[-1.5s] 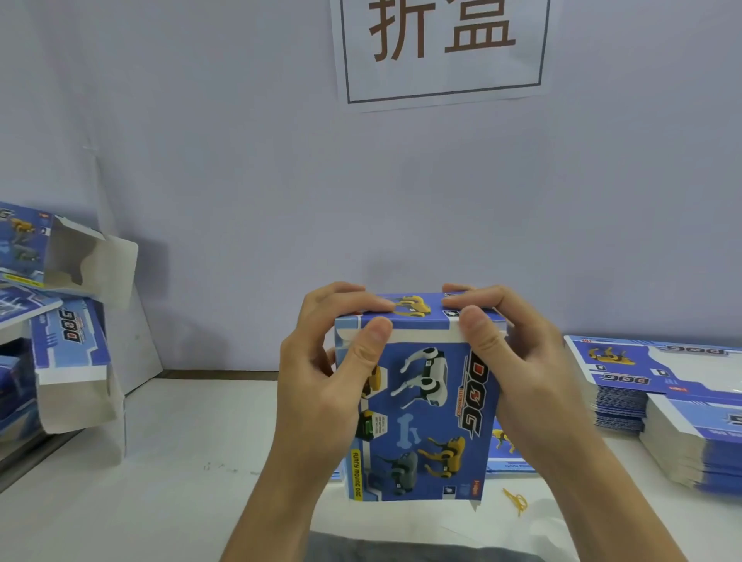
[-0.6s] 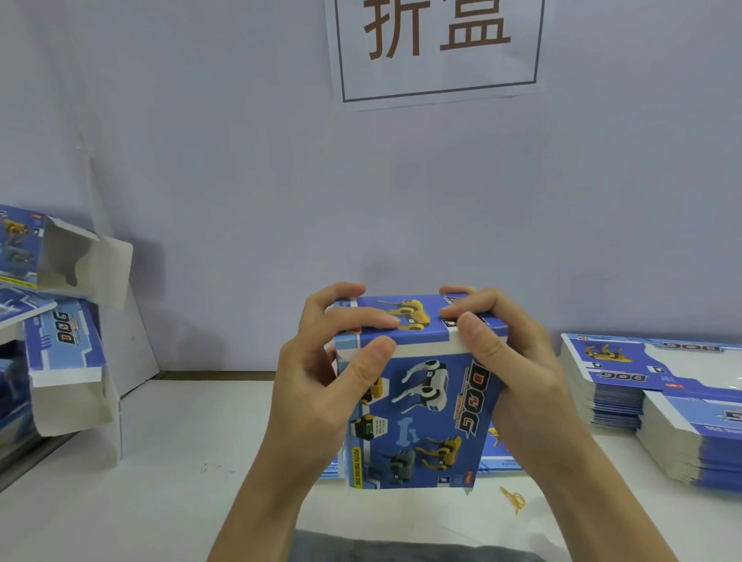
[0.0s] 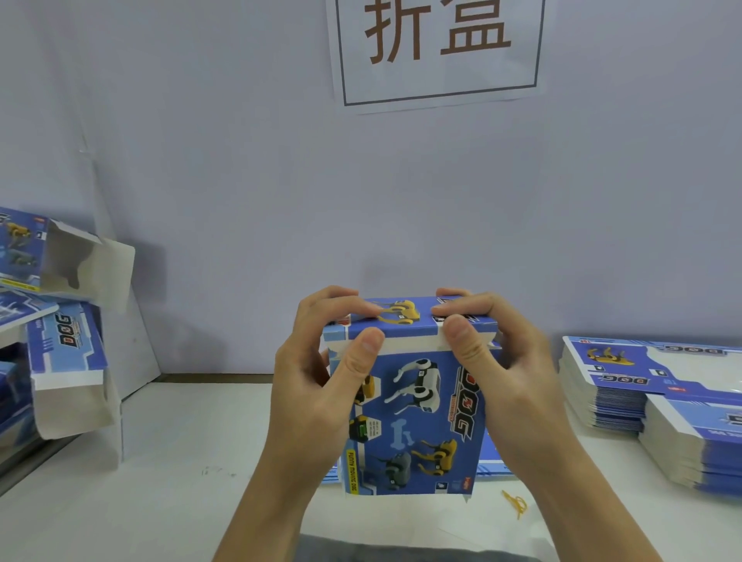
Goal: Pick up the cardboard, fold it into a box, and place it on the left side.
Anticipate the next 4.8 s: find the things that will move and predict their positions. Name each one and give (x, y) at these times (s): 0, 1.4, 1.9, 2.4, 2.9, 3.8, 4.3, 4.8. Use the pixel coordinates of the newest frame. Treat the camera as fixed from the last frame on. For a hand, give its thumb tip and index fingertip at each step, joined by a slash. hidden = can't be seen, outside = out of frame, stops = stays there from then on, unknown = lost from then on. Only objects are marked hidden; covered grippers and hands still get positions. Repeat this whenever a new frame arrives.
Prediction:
blue robot dog cardboard box: (413, 396) (409, 389) (403, 392) (316, 318) (438, 300) (415, 439) (417, 453) (417, 456)
left hand: (375, 324)/(379, 306) (421, 359)/(416, 335) (413, 382)/(410, 339) (224, 307)/(218, 297) (395, 340)/(389, 345) (410, 359)/(368, 314) (365, 352)/(389, 380) (363, 359)/(363, 321)
right hand: (453, 309)/(437, 319) (443, 335)/(434, 296) (423, 355)/(418, 337) (387, 361)/(366, 396) (459, 321)/(481, 302) (433, 360)/(447, 308) (446, 350)/(423, 375) (440, 358)/(448, 321)

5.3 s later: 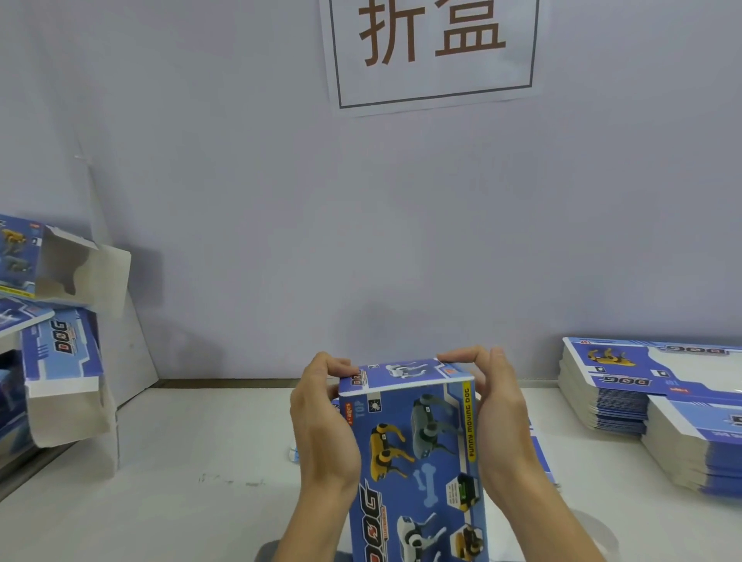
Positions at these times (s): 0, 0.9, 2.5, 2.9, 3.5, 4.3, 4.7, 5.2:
blue robot dog cardboard box: (413, 461) (429, 486) (423, 443) (454, 355) (457, 340) hidden hidden hidden
blue robot dog cardboard box: (474, 457) (474, 457) (474, 457) (474, 457) (474, 457) (474, 457) (403, 429) (400, 363)
left hand: (326, 365)/(353, 374) (349, 363)/(357, 366) (320, 352)/(332, 361) (390, 383)/(383, 360) (368, 336)/(351, 322) (375, 459)/(371, 430) (364, 431)/(371, 425) (315, 387)/(284, 368)
right hand: (479, 346)/(441, 362) (439, 414)/(423, 366) (443, 370)/(449, 330) (536, 320)/(554, 304) (453, 410)/(433, 390) (416, 463)/(425, 419) (427, 446)/(420, 429) (470, 395)/(458, 384)

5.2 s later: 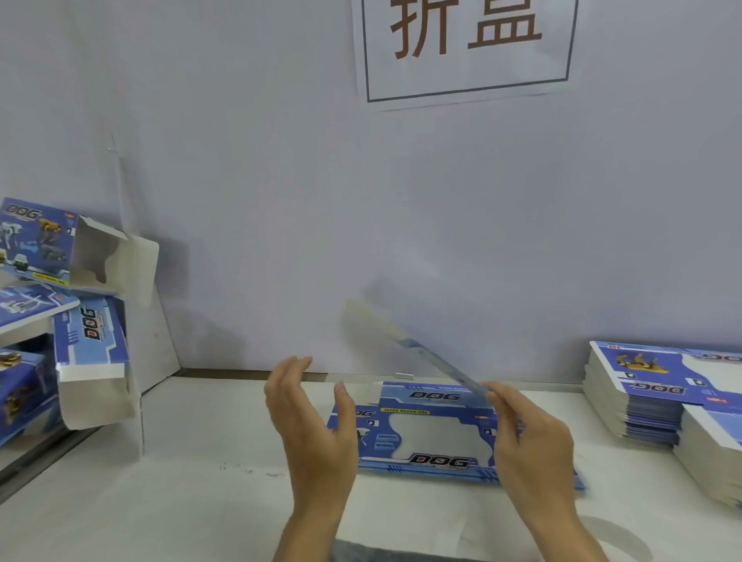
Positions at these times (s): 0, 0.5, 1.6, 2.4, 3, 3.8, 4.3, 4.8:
blue robot dog cardboard box: (435, 359) (405, 346) (490, 328) hidden (432, 336) hidden (450, 353) (391, 380)
left hand: (339, 381)/(309, 361) (389, 385)/(390, 364) (392, 392)/(410, 357) (472, 472)/(426, 351) (432, 378)/(415, 328) (479, 389)/(469, 364) (341, 351)/(362, 331) (304, 365)/(321, 337)
right hand: (496, 396)/(482, 384) (519, 349)/(512, 340) (488, 345)/(457, 322) (464, 375)/(455, 366) (414, 378)/(426, 325) (441, 380)/(457, 373) (446, 417)/(457, 293) (394, 455)/(405, 325)

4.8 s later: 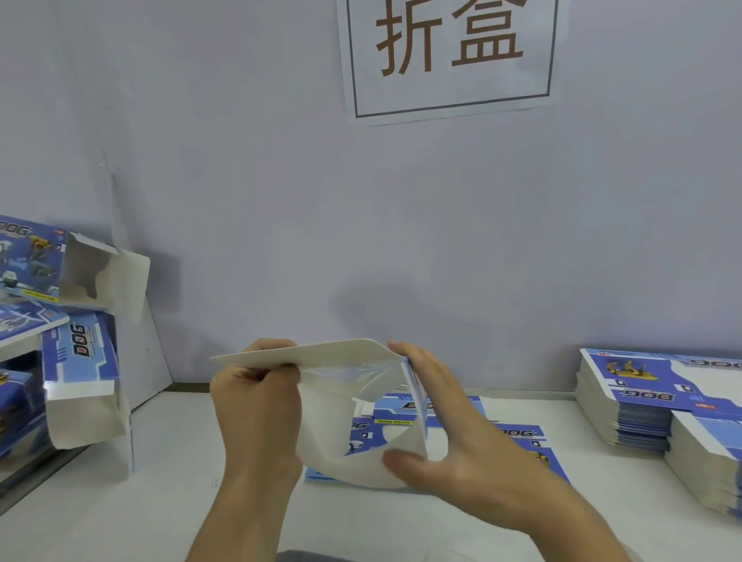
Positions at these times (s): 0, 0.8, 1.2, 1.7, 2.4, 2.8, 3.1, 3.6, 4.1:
blue robot dog cardboard box: (357, 408) (451, 378) (445, 367) (442, 412) (439, 417) (437, 428) (417, 426) stops
left hand: (294, 380)/(309, 353) (396, 386)/(408, 351) (413, 391)/(385, 327) (470, 424)/(406, 314) (422, 370)/(375, 312) (431, 340)/(377, 277) (406, 332)/(327, 275) (391, 336)/(376, 334) (368, 317)/(391, 336)
right hand: (382, 470)/(392, 339) (474, 389)/(485, 354) (510, 340)/(497, 322) (440, 402)/(450, 304) (483, 388)/(456, 337) (445, 350)/(511, 264) (430, 367)/(491, 259) (426, 347)/(438, 325) (493, 318)/(439, 308)

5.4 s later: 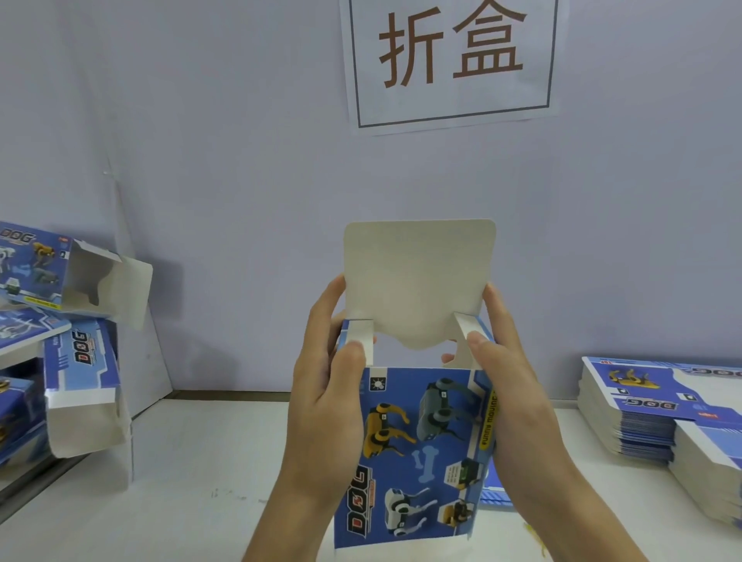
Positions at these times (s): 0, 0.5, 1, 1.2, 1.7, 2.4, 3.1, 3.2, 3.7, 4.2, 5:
blue robot dog cardboard box: (415, 435) (421, 430) (419, 429) (415, 429) (412, 426) (418, 426) (420, 429) (423, 429) (424, 429) (428, 426) (434, 432)
left hand: (359, 338)/(360, 270) (345, 346)/(372, 332) (349, 350)/(376, 331) (378, 343)/(381, 330) (387, 349)/(372, 323) (395, 352)/(383, 324) (391, 346)/(391, 323) (388, 349)/(391, 320) (384, 346)/(385, 322) (394, 341)/(400, 336) (410, 349)/(437, 347)
right hand: (470, 348)/(469, 270) (544, 304)/(450, 315) (413, 387)/(440, 349) (455, 369)/(445, 333) (464, 358)/(450, 316) (474, 354)/(453, 319) (476, 346)/(455, 325) (476, 346)/(455, 323) (466, 349)/(455, 326) (427, 372)/(461, 328) (476, 341)/(466, 313)

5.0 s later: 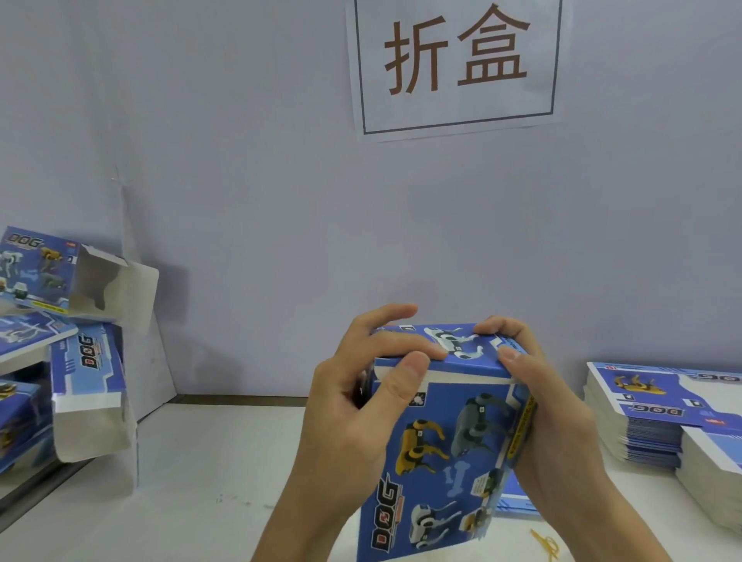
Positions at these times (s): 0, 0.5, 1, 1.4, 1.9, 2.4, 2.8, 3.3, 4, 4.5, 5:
blue robot dog cardboard box: (443, 438) (457, 434) (447, 433) (454, 431) (452, 433) (441, 425) (375, 359) (485, 411) (443, 472) (442, 475) (450, 479)
left hand: (420, 356)/(446, 354) (451, 375)/(460, 346) (409, 345)/(439, 345) (447, 387)/(452, 355) (440, 394)/(437, 372) (468, 469)/(426, 298) (377, 355)/(312, 312) (421, 417)/(395, 417) (398, 385)/(365, 351) (397, 385)/(403, 379) (384, 387)/(387, 363)
right hand: (483, 347)/(474, 319) (490, 350)/(481, 326) (472, 391)/(474, 306) (481, 382)/(477, 312) (482, 378)/(485, 319) (407, 429)/(434, 300) (429, 376)/(422, 384) (490, 392)/(491, 377) (438, 418)/(470, 337) (435, 416)/(447, 378) (473, 394)/(469, 384)

